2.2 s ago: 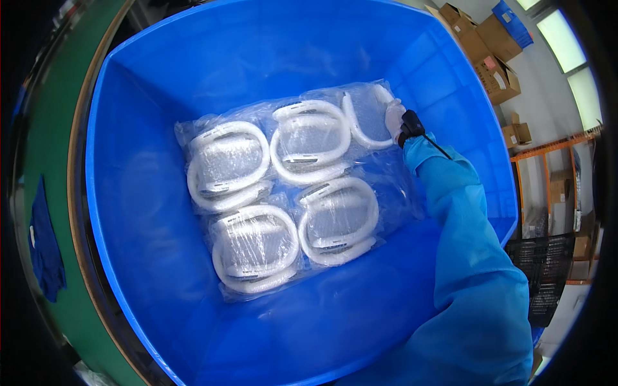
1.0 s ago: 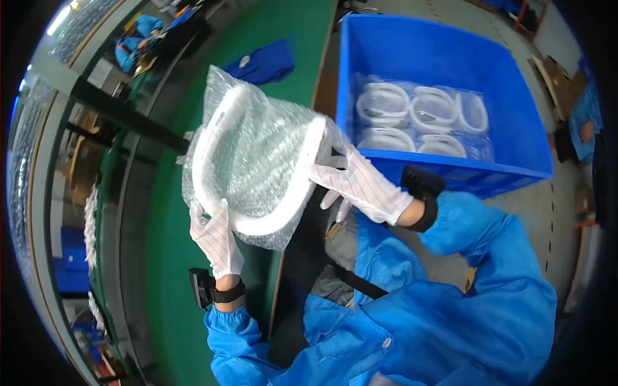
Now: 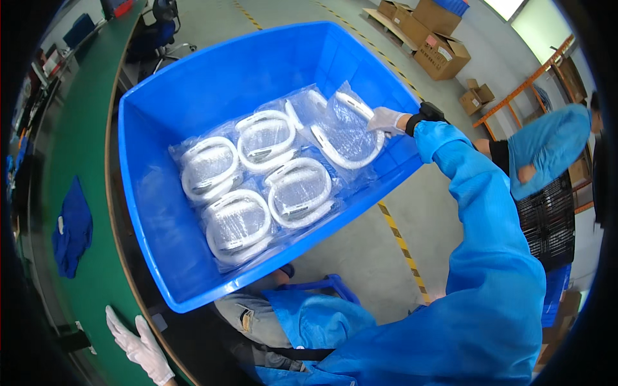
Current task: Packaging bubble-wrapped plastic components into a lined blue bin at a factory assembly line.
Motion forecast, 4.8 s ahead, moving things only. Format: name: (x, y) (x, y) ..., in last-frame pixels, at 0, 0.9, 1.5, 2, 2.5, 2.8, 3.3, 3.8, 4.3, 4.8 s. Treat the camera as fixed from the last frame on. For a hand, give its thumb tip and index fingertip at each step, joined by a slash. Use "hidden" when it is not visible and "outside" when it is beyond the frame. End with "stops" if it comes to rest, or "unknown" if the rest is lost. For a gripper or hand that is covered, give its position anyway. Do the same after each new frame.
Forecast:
bubble-wrapped white U-shaped component: (348, 133) (338, 154) hidden hidden hidden hidden hidden hidden hidden hidden
left hand: (135, 322)/(106, 312) (139, 313)/(113, 302) (172, 378)/(148, 382) outside unknown
right hand: (369, 130)/(378, 133) (372, 168)/(376, 162) (90, 331)/(89, 329) outside outside outside outside outside unknown

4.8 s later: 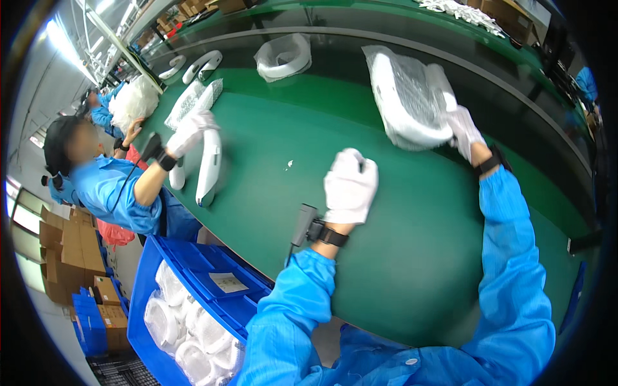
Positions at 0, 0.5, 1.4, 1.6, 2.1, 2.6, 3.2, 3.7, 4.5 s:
bubble-wrapped white U-shaped component: (410, 98) (367, 148) (473, 231) (520, 315) hidden (551, 314) (542, 291) (545, 286) (559, 322)
bubble-wrapped white U-shaped component: (193, 103) (199, 102) hidden hidden (541, 299) (544, 294) (536, 290) (532, 271) (561, 320)
left hand: (366, 165)/(360, 165) (201, 117)/(193, 102) (460, 211)/(463, 200) (488, 260)/(492, 250) (509, 298)/(526, 293) (515, 291)/(531, 286) (541, 281)/(543, 248) (539, 256)/(534, 230) unknown
right hand: (440, 115)/(442, 125) (403, 171)/(415, 146) (461, 244)/(465, 239) (502, 322)/(504, 314) unknown

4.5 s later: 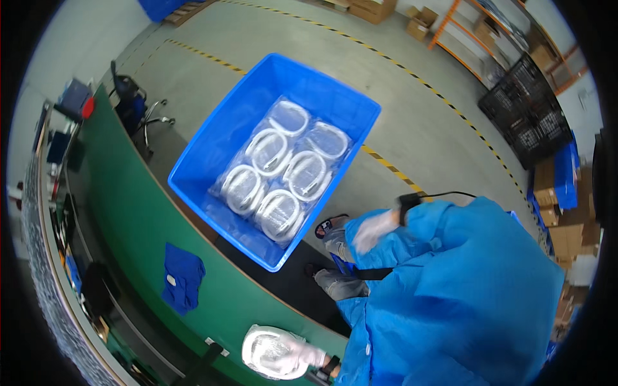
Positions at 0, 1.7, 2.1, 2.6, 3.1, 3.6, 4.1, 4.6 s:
brown cardboard sheet: (204, 204) (204, 204) (204, 204) (204, 204) (200, 211) (150, 122) (195, 68) (279, 24)
left hand: (283, 347)/(265, 362) (309, 99)/(302, 106) (271, 83)/(282, 90) (292, 75)/(302, 80) (281, 84)/(291, 87) (177, 110)/(162, 125) (198, 27)/(204, 39) outside/(346, 4)
right hand: (361, 246)/(357, 252) (333, 43)/(336, 42) (220, 67)/(221, 65) (198, 170)/(198, 171) (199, 183)/(195, 182) (152, 124)/(154, 122) (162, 72)/(172, 74) (254, 42)/(259, 47)

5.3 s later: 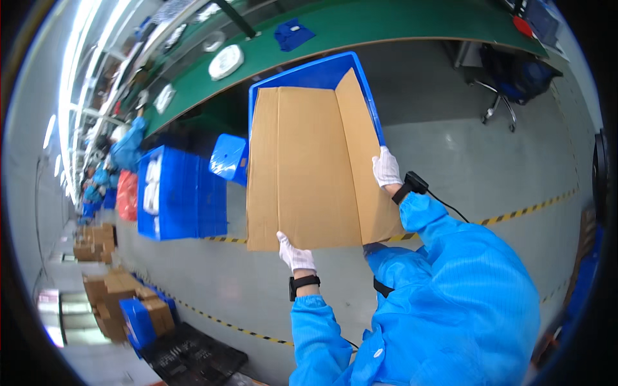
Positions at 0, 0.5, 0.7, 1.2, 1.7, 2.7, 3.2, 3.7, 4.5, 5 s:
bubble-wrapped white U-shaped component: (213, 41) (213, 41) (213, 41) (213, 41) (213, 41) (213, 41) (251, 24) (206, 63) (199, 72) (199, 72)
brown cardboard sheet: (314, 166) (323, 145) (323, 148) (331, 143) (337, 142) stops
left hand: (277, 238)/(288, 232) (333, 228)/(327, 224) (336, 232)/(331, 230) (320, 201)/(306, 190) (300, 230)/(310, 224) (211, 74)/(213, 75) (251, 31)/(251, 32) (198, 70)/(199, 68) (230, 66)/(224, 62) (223, 56)/(228, 56)
right hand: (378, 161)/(383, 155) (389, 161)/(394, 156) (386, 164)/(392, 158) (369, 175)/(381, 158) (331, 217)/(341, 223) (249, 57)/(261, 51) (243, 62)/(260, 55) (240, 63)/(253, 44) (243, 56)/(256, 51) (238, 52)/(250, 50)

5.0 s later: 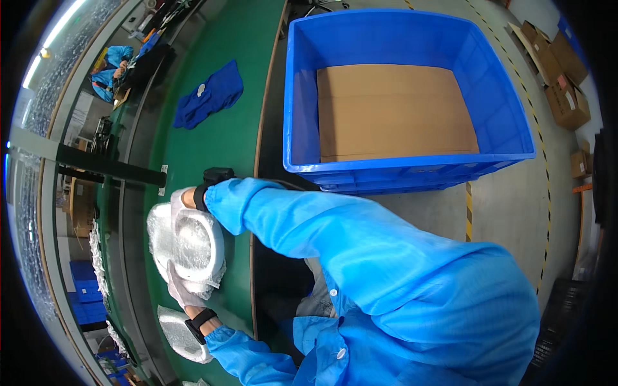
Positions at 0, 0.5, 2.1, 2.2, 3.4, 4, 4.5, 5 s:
bubble-wrapped white U-shaped component: (192, 243) (366, 79) (359, 146) (359, 147) hidden hidden hidden hidden
bubble-wrapped white U-shaped component: (182, 255) (344, 91) (352, 159) (352, 160) hidden hidden hidden hidden
bubble-wrapped white U-shaped component: (183, 335) (183, 335) (183, 335) (183, 335) (183, 335) (182, 334) (211, 345) (206, 334)
bubble-wrapped white U-shaped component: hidden hidden hidden hidden outside (220, 369) (231, 344) (222, 326)
left hand: (168, 261)/(173, 259) (336, 100)/(335, 102) (295, 305)/(296, 289) (299, 303)/(300, 287) outside outside (214, 364)/(211, 359) (211, 356)/(212, 358)
right hand: (176, 230)/(182, 212) (372, 69)/(362, 67) (372, 144)/(375, 124) (374, 147)/(378, 129) (204, 215)/(215, 209) (181, 304)/(177, 297) (205, 321)/(198, 306) (197, 306)/(199, 298)

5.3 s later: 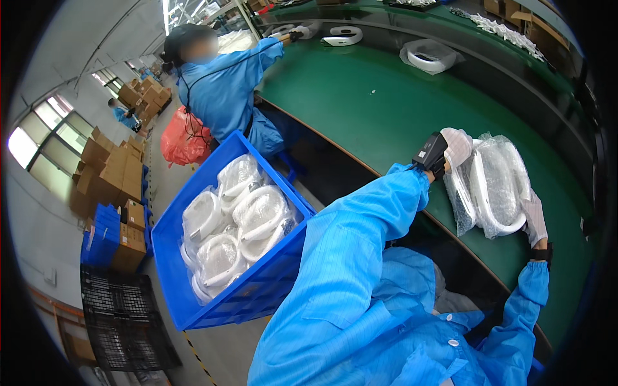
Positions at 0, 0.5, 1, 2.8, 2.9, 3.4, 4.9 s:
bubble-wrapped white U-shaped component: (501, 185) (490, 179) (499, 191) hidden hidden outside hidden
bubble-wrapped white U-shaped component: (476, 186) (469, 177) (491, 188) hidden hidden (510, 384) hidden
left hand: (462, 151)/(462, 147) (443, 132)/(437, 136) (458, 146)/(423, 116) outside (507, 385)/outside (501, 374)/(497, 376) (539, 347)/(541, 347)
right hand: (521, 202)/(520, 191) (511, 194)/(513, 192) (515, 169)/(518, 185) unknown

